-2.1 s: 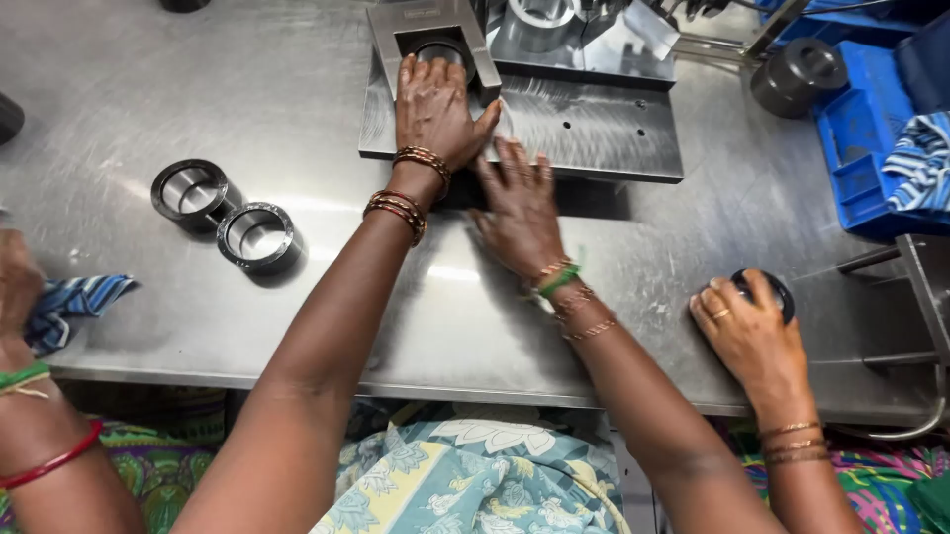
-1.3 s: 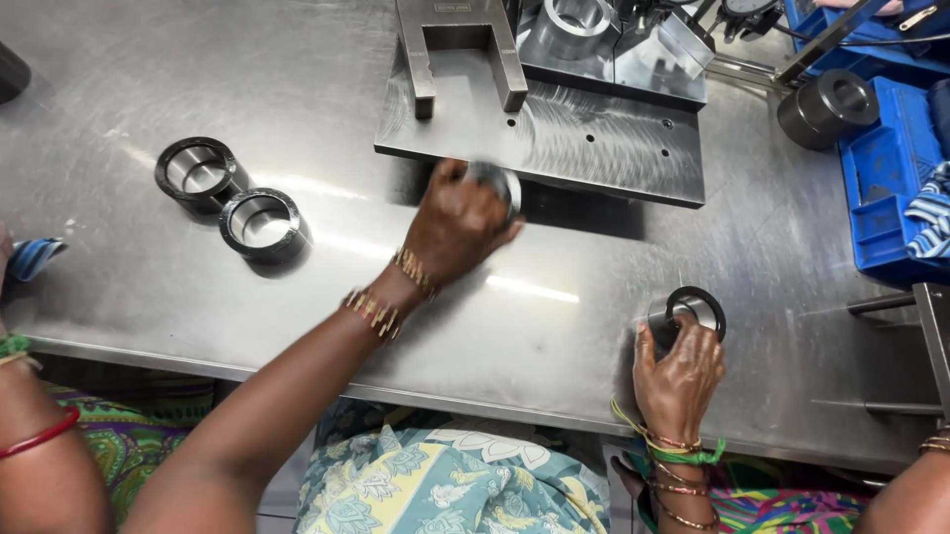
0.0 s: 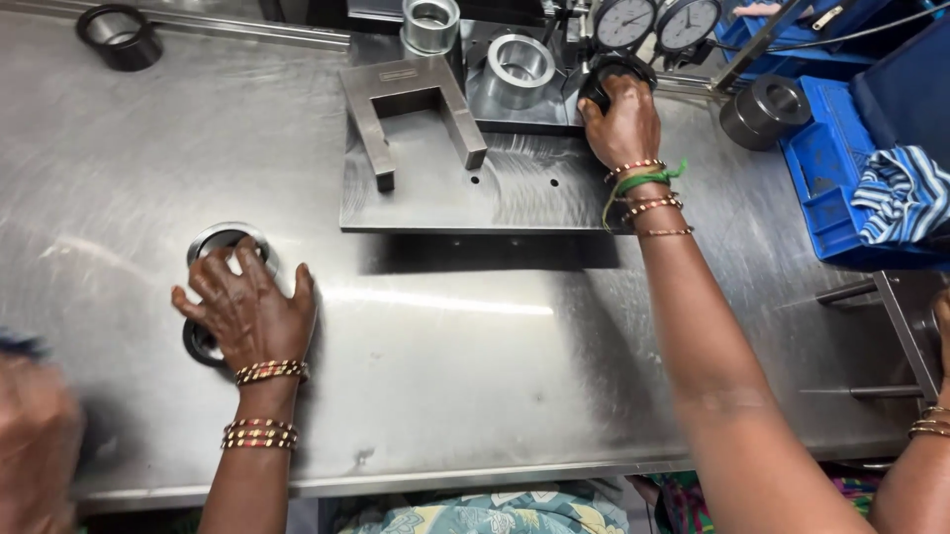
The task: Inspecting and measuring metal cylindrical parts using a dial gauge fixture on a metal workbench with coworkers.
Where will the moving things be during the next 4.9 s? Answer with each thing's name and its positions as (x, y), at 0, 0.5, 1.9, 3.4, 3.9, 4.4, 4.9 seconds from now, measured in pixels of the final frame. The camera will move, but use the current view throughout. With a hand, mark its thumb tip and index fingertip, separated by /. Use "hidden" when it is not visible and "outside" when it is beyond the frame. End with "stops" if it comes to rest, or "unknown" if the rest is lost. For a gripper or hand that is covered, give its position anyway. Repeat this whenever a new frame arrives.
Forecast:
black metal ring: (616, 80) (618, 72) (416, 145) (324, 351) (371, 333) stops
left hand: (305, 274)/(246, 246) (306, 274)/(252, 252) (340, 264)/(320, 261) (340, 348)/(307, 363) (510, 259)/(494, 269) (544, 269)/(529, 282) (577, 302)/(560, 311)
right hand: (585, 103)/(605, 84) (587, 88)/(604, 78) (405, 179)/(408, 140) (633, 266)/(638, 253) (622, 262)/(634, 243) (614, 267)/(622, 256) (614, 261)/(619, 259)

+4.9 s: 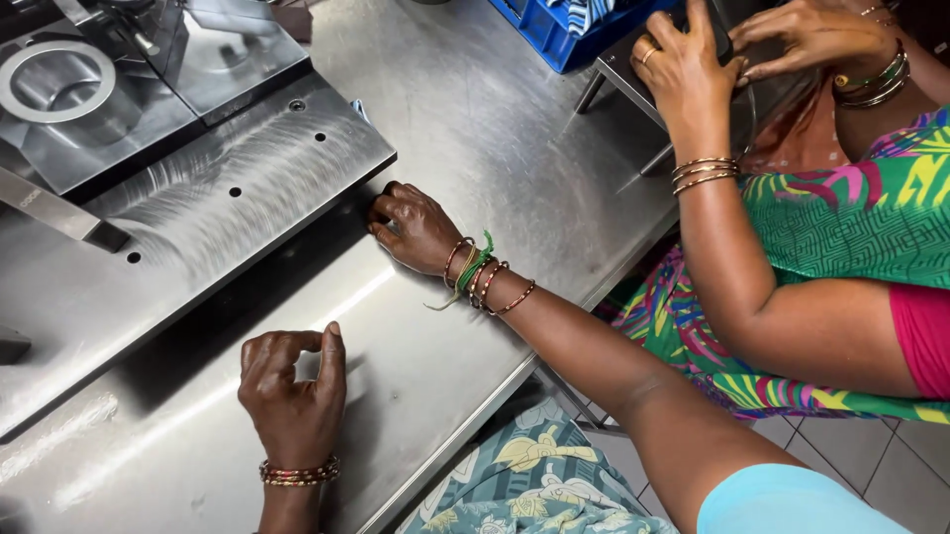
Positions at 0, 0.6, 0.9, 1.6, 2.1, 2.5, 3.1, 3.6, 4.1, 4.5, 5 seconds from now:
black metal ring: hidden hidden hidden (500, 255) (500, 255) (497, 268) (416, 209) (231, 55) (199, 28) (202, 158) (184, 45)
left hand: (331, 328)/(321, 349) (335, 331)/(326, 354) (337, 331)/(326, 355) (332, 338)/(321, 360) (347, 354)/(333, 377) (350, 357)/(332, 382) (338, 355)/(328, 375) (325, 355)/(319, 376) (252, 346)/(249, 371) (229, 349)/(235, 375) (236, 350)/(237, 381)
right hand: (374, 229)/(379, 221) (369, 229)/(374, 218) (367, 227)/(371, 216) (367, 268)/(376, 257) (487, 291)/(491, 284) (479, 314)/(495, 284) (398, 264)/(424, 230) (215, 109)/(226, 60) (177, 72)/(188, 33) (199, 211)/(206, 160) (173, 97)/(185, 52)

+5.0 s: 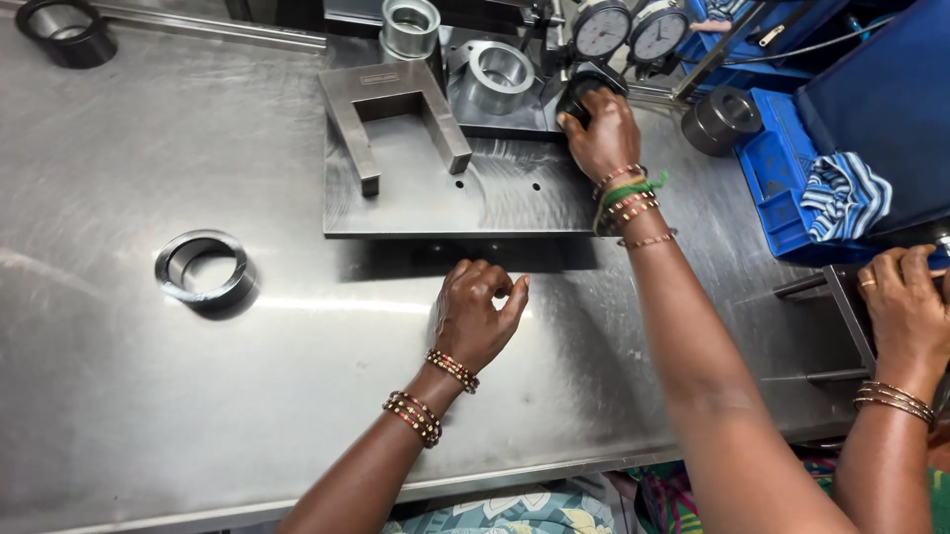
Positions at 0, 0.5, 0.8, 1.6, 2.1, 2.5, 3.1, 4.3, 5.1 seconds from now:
black metal ring: (591, 95) (594, 89) (594, 82) (593, 86) (495, 174) (430, 136) (203, 303) stops
black metal ring: hidden hidden hidden hidden hidden (692, 326) (692, 326) (649, 301) (613, 84)
left hand: (525, 279)/(504, 299) (526, 284)/(506, 299) (526, 283)/(506, 298) (519, 275)/(500, 293) (503, 263)/(488, 278) (487, 261)/(471, 261) (493, 245)/(473, 255) (286, 296)/(239, 273) (482, 251)/(463, 213)
right hand: (561, 117)/(584, 98) (572, 106)/(592, 86) (565, 93)/(582, 86) (566, 91)/(585, 83) (475, 221)/(485, 188) (409, 191)/(420, 157) (547, 238)/(554, 219) (623, 322)/(634, 302) (579, 101)/(598, 84)

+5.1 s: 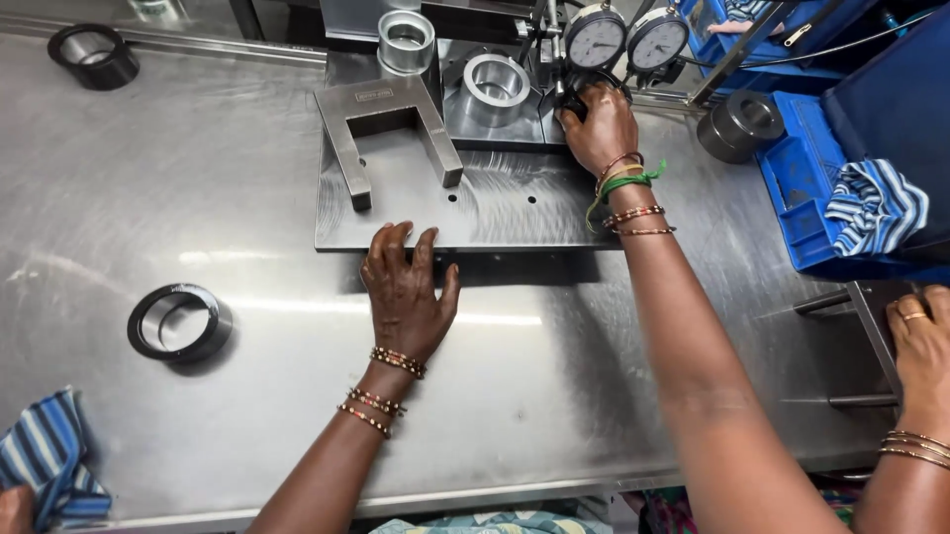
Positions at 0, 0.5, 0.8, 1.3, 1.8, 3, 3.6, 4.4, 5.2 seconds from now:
black metal ring: (594, 95) (599, 91) (526, 167) (423, 180) (407, 150) (305, 310) stops
black metal ring: hidden hidden hidden (632, 344) (632, 344) (632, 344) (621, 351) (581, 111) (584, 100)
left hand: (454, 271)/(432, 232) (466, 272)/(443, 233) (467, 273)/(443, 233) (445, 259)/(384, 219) (424, 255)/(348, 205) (371, 246)/(289, 216) (398, 265)/(329, 214) (399, 257)/(308, 207) (398, 259)/(306, 205)
right hand: (561, 112)/(583, 94) (565, 112)/(578, 95) (503, 204)/(520, 176) (405, 229)/(410, 196) (388, 192)/(392, 159) (448, 340)/(451, 309) (596, 377)/(614, 359) (559, 138)/(580, 117) (555, 121)/(580, 97)

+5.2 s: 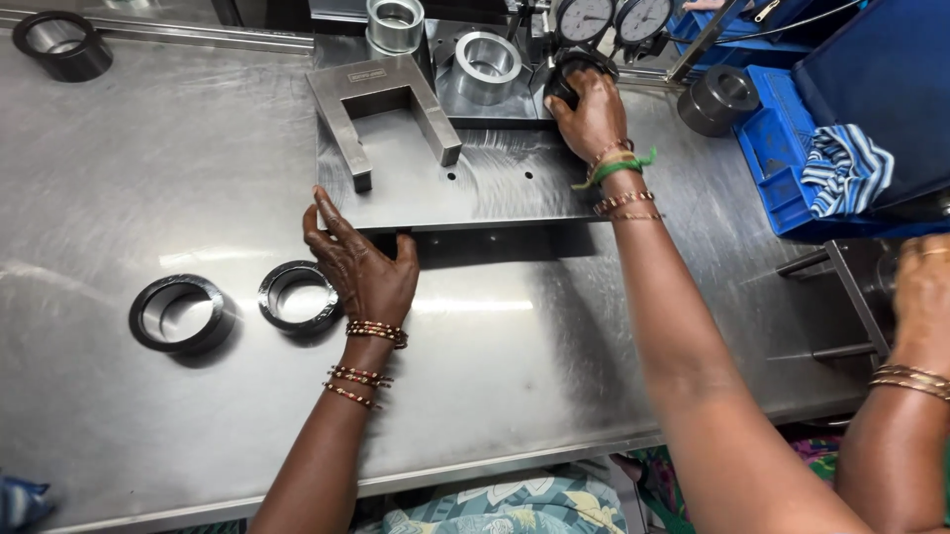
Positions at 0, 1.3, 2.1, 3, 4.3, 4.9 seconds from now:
black metal ring: (579, 77) (406, 136) (460, 248) (252, 390) (169, 373) (167, 375)
black metal ring: hidden (624, 331) (645, 329) (614, 221) (575, 74) (420, 165)
left hand: (400, 241)/(306, 186) (375, 244)/(300, 180) (501, 265)/(472, 265) (338, 344)/(303, 336) (263, 311)/(200, 315) (262, 310)/(207, 313)
right hand: (549, 99)/(573, 75) (463, 266)/(464, 220) (604, 348)/(624, 329) (594, 239)/(618, 218) (545, 99)/(562, 83) (408, 209)/(418, 189)

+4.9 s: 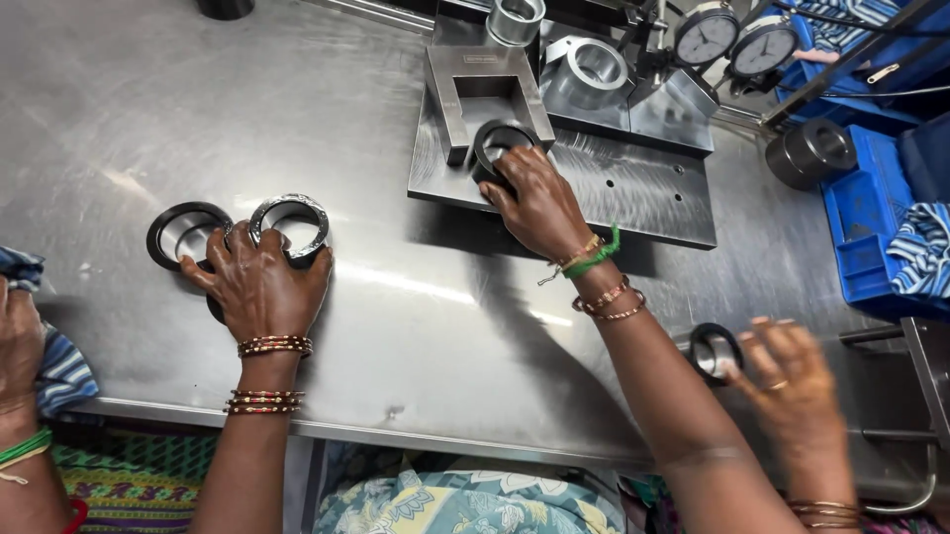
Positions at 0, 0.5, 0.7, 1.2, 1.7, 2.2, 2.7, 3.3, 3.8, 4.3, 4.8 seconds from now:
black metal ring: (505, 151) (500, 108) (503, 110) (521, 253) (326, 294) (319, 281) (322, 272) (316, 273) (318, 293) (195, 269) (195, 269)
black metal ring: (711, 353) (711, 353) (711, 353) (722, 347) (708, 351) (671, 127) (676, 83) (571, 159) (480, 133) (482, 106) (513, 151)
black metal ring: hidden hidden hidden hidden hidden hidden hidden hidden (677, 363) (677, 363) (693, 344)
left hand: (327, 259)/(279, 251) (496, 154)/(476, 131) (546, 152)/(508, 131) (544, 278)/(507, 284) (369, 308)/(336, 317) (363, 287)/(335, 301) (365, 279)/(340, 289) (357, 264)/(336, 282) (364, 283)/(342, 308) (549, 140)/(498, 91) (535, 170)/(510, 162)
right hand: (482, 192)/(495, 175) (479, 157)/(487, 115) (494, 262)/(510, 207) (646, 348)/(685, 326) (667, 356)/(681, 354) (637, 146)/(664, 128) (640, 101)/(657, 91) (558, 187)/(575, 168) (466, 166)/(480, 143) (491, 207)/(494, 158) (652, 346)/(670, 335)

